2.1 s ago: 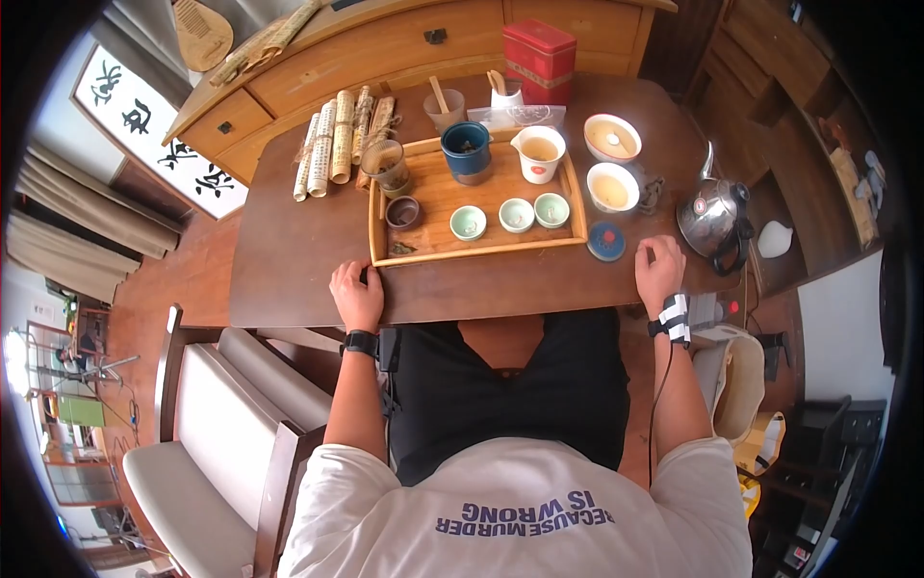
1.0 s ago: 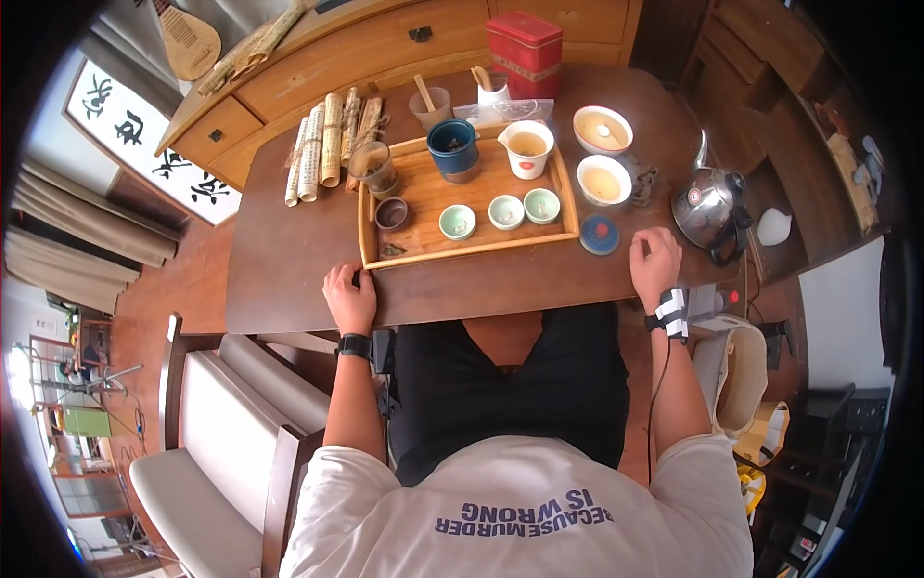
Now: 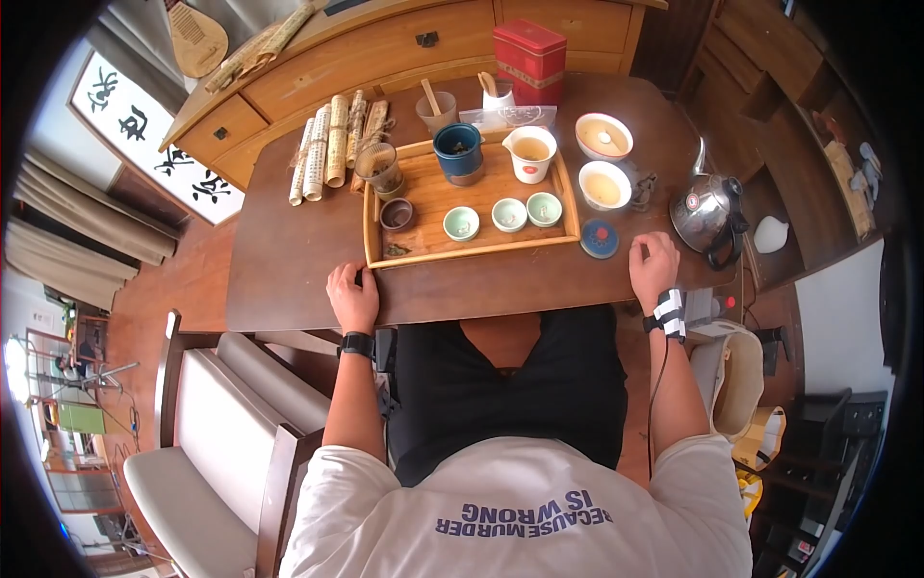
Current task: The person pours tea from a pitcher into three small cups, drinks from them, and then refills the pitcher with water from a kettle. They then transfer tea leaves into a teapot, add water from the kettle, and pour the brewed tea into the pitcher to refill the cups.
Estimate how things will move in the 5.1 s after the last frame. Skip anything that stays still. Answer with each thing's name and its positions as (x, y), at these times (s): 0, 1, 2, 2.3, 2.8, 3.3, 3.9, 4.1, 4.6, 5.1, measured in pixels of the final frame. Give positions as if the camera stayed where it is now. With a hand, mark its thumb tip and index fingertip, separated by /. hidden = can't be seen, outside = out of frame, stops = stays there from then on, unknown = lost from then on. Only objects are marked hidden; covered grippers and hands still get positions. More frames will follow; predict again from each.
left hand: (363, 268)/(362, 265) (375, 383)/(375, 381) (415, 511)/(410, 512) (375, 465)/(383, 462) (333, 252)/(323, 239) (340, 251)/(333, 241) (356, 258)/(354, 251) stops

